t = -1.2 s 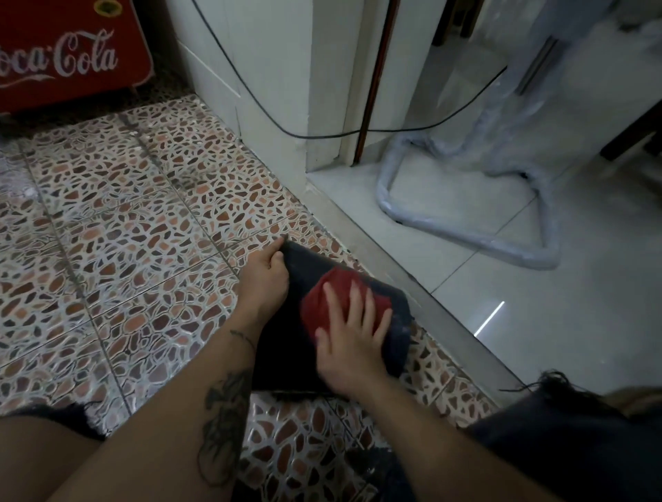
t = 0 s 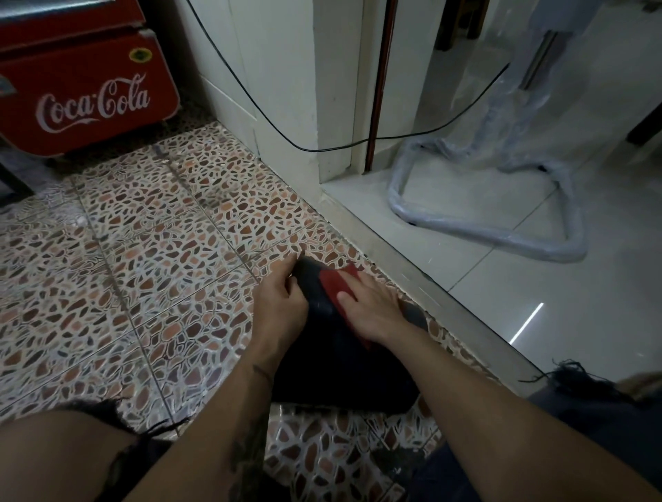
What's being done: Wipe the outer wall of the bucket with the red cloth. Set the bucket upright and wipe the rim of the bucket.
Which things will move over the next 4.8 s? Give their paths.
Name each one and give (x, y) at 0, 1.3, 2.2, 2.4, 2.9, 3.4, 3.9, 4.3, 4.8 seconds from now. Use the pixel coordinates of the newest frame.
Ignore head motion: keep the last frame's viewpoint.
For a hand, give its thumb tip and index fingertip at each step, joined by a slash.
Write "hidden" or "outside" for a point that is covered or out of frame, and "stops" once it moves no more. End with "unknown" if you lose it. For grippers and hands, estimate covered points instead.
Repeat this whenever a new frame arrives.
black plastic bucket: (341, 342) (336, 332) (339, 331) (345, 328) (268, 264) (276, 280) stops
red cloth: (339, 288) (324, 278) (381, 301) (385, 295) (383, 298) (362, 316) (348, 302) (366, 327) (345, 306)
left hand: (292, 278)/(296, 253) (293, 282)/(291, 259) (289, 278)/(286, 256) (289, 274)/(285, 254) (297, 268)/(315, 234) (319, 327)/(326, 291) (335, 315)/(336, 278) (343, 305)/(350, 273) (307, 276)/(308, 250)
right hand: (340, 289)/(340, 269) (334, 293)/(322, 269) (370, 319)/(374, 283) (388, 310)/(388, 281) (385, 280)/(385, 261) (383, 310)/(358, 283) (373, 306)/(359, 283) (374, 315)/(366, 284) (373, 261)/(364, 261)

